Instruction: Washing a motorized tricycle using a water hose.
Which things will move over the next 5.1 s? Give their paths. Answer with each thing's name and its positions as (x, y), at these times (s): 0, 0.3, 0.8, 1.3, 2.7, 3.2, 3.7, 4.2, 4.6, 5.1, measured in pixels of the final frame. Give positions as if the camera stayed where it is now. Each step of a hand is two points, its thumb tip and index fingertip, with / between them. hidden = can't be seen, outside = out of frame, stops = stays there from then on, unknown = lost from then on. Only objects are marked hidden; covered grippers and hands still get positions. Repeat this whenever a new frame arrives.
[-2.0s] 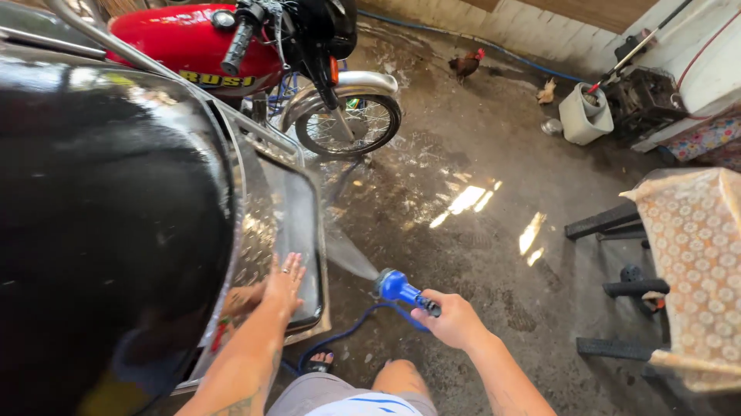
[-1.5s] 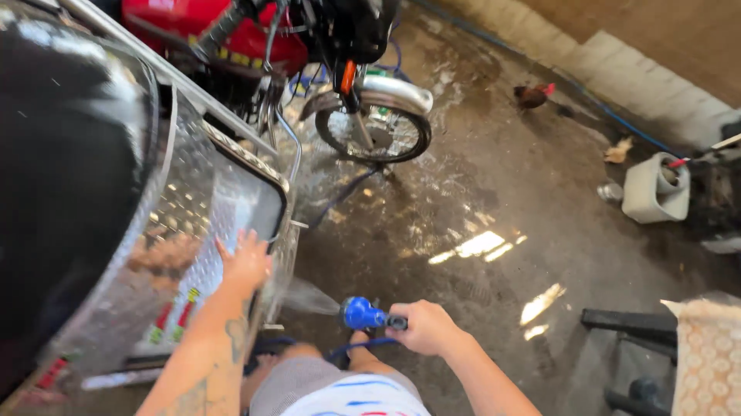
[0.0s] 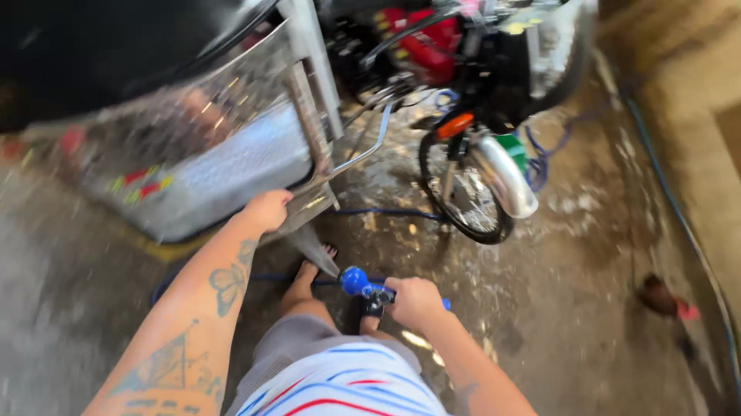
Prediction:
blue hose with spray nozzle: (362, 285) (359, 284) (340, 267) (317, 272) (385, 232) (465, 185) (444, 190) (435, 186) (448, 197) (536, 198)
left hand: (281, 208)/(289, 198) (280, 207)/(281, 201) (296, 241)/(297, 233) (300, 240)/(302, 234) (288, 230)/(292, 228) (294, 231)/(298, 230) (308, 225)/(312, 226) (358, 197)/(359, 193) (391, 195)/(396, 185) (422, 190)/(423, 182)
right hand: (386, 306)/(388, 296) (388, 303)/(387, 292) (356, 290)/(368, 287) (335, 294)/(346, 289) (385, 260)/(394, 262) (452, 214)/(472, 215) (440, 217)/(456, 215) (434, 213)/(447, 223) (445, 222)/(458, 229) (522, 230)/(532, 228)

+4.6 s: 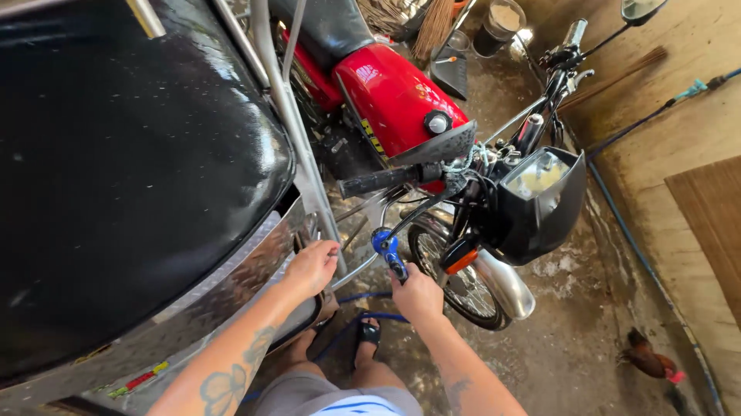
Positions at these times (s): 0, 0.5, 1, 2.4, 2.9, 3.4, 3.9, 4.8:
blue hose with spray nozzle: (388, 248) (466, 235) (450, 214) (519, 213) (522, 291) (494, 341) (463, 364) (441, 374)
left hand: (332, 258)/(336, 246) (361, 246)/(362, 238) (382, 191)/(367, 165) (419, 218)/(424, 194) (445, 240)/(458, 214) (424, 268)/(444, 235) (418, 299)/(428, 285) (382, 316)/(388, 312)
right hand: (390, 274)/(405, 277) (460, 269)/(469, 264) (447, 261)/(453, 278) (507, 242)/(505, 268) (508, 321)/(503, 343) (487, 366)/(480, 381) (462, 391)/(464, 401) (443, 409)/(452, 409)

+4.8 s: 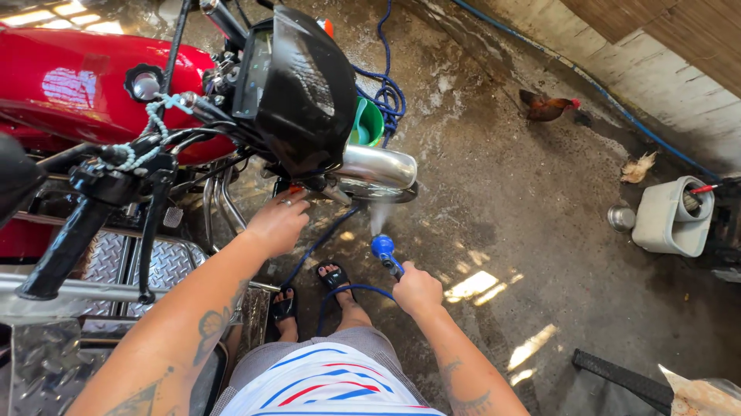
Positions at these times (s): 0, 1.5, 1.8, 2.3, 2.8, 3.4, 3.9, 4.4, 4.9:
blue hose with spray nozzle: (386, 252) (213, 167) (217, 171) (209, 158) (208, 157) (111, 261) (63, 290) (16, 295) (63, 274)
left hand: (294, 229)/(300, 223) (178, 207)/(186, 184) (207, 210)/(187, 183) (210, 225)/(195, 180) (209, 229)/(197, 178) (42, 210)/(80, 258) (1, 254)/(21, 281) outside (17, 237)/(46, 253)
right hand: (395, 281)/(405, 277) (243, 194)/(253, 186) (235, 192)/(245, 182) (230, 187)/(244, 176) (227, 187)/(241, 176) (177, 282)/(141, 248) (142, 293)/(91, 268) (120, 320)/(85, 308) (115, 309)/(89, 287)

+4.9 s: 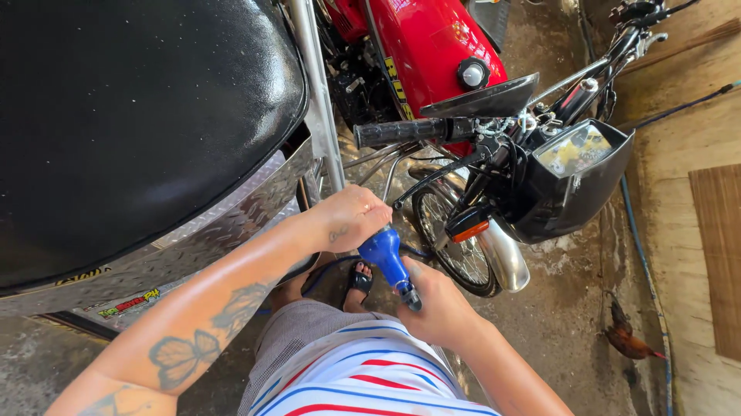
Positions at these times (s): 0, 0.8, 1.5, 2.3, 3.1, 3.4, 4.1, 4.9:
blue hose with spray nozzle: (386, 255) (401, 233) (418, 222) (431, 236) (428, 244) (420, 246) (399, 215) (414, 231)
left hand: (388, 216)/(374, 229) (358, 198)/(369, 209) (384, 221)/(388, 227) (399, 221)/(397, 233) (395, 229)/(394, 242) (375, 230)/(380, 234) (346, 225)/(346, 221) (325, 230)/(325, 223)
right hand: (404, 304)/(396, 276) (400, 261)/(412, 255) (416, 247)/(434, 247) (422, 253)/(440, 256) (423, 267)/(439, 266) (420, 271)/(432, 263) (403, 249)/(412, 238) (409, 254)/(416, 258)

